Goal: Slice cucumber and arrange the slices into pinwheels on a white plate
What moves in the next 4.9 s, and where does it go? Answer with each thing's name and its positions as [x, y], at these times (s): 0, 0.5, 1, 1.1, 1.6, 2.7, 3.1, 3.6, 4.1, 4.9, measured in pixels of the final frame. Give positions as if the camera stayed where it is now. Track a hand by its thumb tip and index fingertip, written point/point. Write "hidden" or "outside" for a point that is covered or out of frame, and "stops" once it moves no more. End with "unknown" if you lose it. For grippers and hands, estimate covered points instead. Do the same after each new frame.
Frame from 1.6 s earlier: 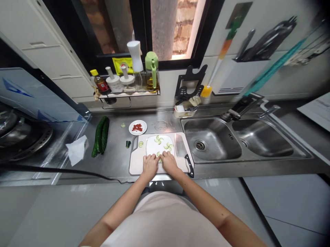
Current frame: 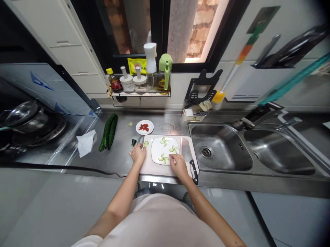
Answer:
thin cucumber slice: [146, 143] [146, 143] [149, 145] [151, 145] [160, 146] [161, 150] [160, 150] [158, 149] [156, 149] [156, 147]
left hand: [144, 147]/[143, 144] [145, 145]/[144, 144] [150, 143]/[149, 142] [151, 143]/[150, 142] [162, 149]/[160, 144] [161, 147]/[160, 149] [161, 148]/[158, 145] [159, 147]/[158, 144] [156, 148]/[156, 144] [154, 147]/[156, 144]
right hand: [172, 157]/[168, 156] [172, 158]/[169, 156] [171, 157]/[168, 155] [170, 155]/[167, 153] [163, 148]/[161, 147] [164, 148]/[162, 149] [163, 149]/[161, 150] [161, 148]/[160, 150] [158, 149]/[157, 151] [158, 148]/[157, 149]

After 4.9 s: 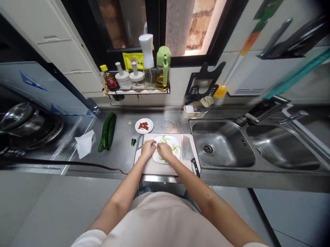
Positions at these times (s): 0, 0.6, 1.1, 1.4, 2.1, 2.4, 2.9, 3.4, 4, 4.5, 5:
thin cucumber slice: [146, 142] [146, 142] [146, 142] [146, 142] [146, 142] [146, 142] [147, 143] [152, 146] [158, 150] [162, 144] [164, 144]
left hand: [154, 146]/[157, 143] [155, 146]/[156, 144] [155, 146]/[156, 144] [155, 146]/[156, 144] [148, 144]/[148, 141] [146, 143]/[144, 139] [145, 143]/[146, 141] [152, 145]/[149, 141] [160, 149]/[158, 143] [158, 142]/[159, 148] [160, 140]/[164, 151]
right hand: [158, 147]/[158, 147] [159, 150]/[158, 149] [158, 150]/[158, 149] [159, 150]/[158, 149] [159, 149]/[158, 148] [162, 150]/[160, 150] [168, 152]/[165, 152] [164, 147]/[161, 144] [160, 148]/[159, 150] [165, 142]/[165, 142] [167, 142]/[167, 142]

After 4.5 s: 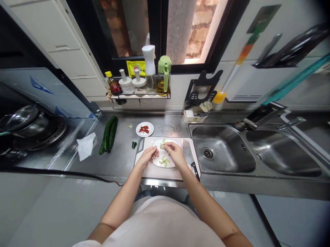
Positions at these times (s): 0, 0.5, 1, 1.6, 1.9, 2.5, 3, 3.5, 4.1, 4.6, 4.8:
thin cucumber slice: [162, 146] [164, 146] [163, 146] [164, 147] [164, 146] [164, 145] [163, 146] [161, 146] [157, 149] stops
left hand: [158, 145]/[159, 152] [160, 143]/[164, 154] [163, 141]/[164, 148] [166, 148]/[164, 145] [166, 148]/[164, 144] [166, 147]/[165, 140] [164, 148]/[160, 144] [161, 149]/[157, 145] [155, 150]/[154, 149] stops

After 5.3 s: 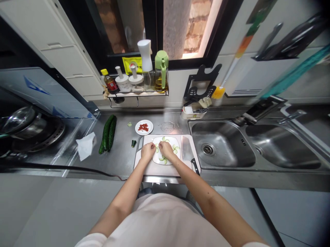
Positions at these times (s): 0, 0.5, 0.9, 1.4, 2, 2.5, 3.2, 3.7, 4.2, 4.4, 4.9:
left hand: [154, 148]/[155, 147] [153, 147]/[154, 147] [154, 148]/[154, 147] [154, 148]/[154, 148] [156, 148]/[157, 147] [156, 148]/[157, 148] [161, 148]/[163, 145] [171, 153]/[175, 150] stops
right hand: [161, 145]/[159, 146] [160, 145]/[159, 146] [161, 146]/[159, 146] [161, 146]/[159, 145] [161, 147]/[160, 147] [161, 147]/[160, 147] [179, 145]/[178, 145] stops

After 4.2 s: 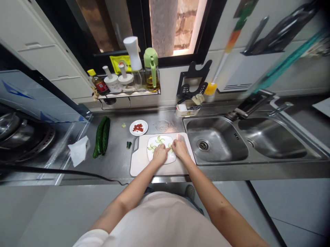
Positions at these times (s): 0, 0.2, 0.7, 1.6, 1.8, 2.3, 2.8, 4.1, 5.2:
left hand: [166, 152]/[170, 149] [166, 151]/[170, 149] [167, 151]/[170, 149] [166, 152]/[170, 150] [166, 153]/[169, 152] [166, 153]/[169, 152] [153, 154]/[156, 152] [154, 161]/[160, 158] [133, 137]/[133, 134]
right hand: [173, 145]/[173, 145] [173, 145]/[173, 145] [174, 144]/[174, 144] [172, 146]/[171, 146] [172, 146]/[171, 146] [172, 146]/[171, 146] [174, 145]/[172, 145] [164, 159]/[161, 158] [174, 158]/[171, 156]

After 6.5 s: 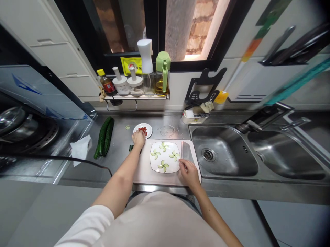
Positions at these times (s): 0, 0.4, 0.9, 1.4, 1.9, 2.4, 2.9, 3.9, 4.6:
small red chili piece: hidden hidden [143, 133] [148, 137] [160, 141] [161, 144] [158, 143] hidden hidden
left hand: [144, 134]/[143, 133] [144, 135]/[145, 135] [144, 134]/[144, 133] [149, 136]/[147, 135] [160, 144]/[159, 143] [163, 149]/[162, 148] [158, 146]/[159, 142] [161, 145]/[162, 145] [162, 146]/[162, 146]
right hand: [181, 163]/[178, 161] [181, 164]/[178, 162] [179, 165]/[176, 163] [173, 156]/[170, 155] [163, 144]/[163, 144] [163, 147]/[162, 147] [167, 145]/[166, 147] stops

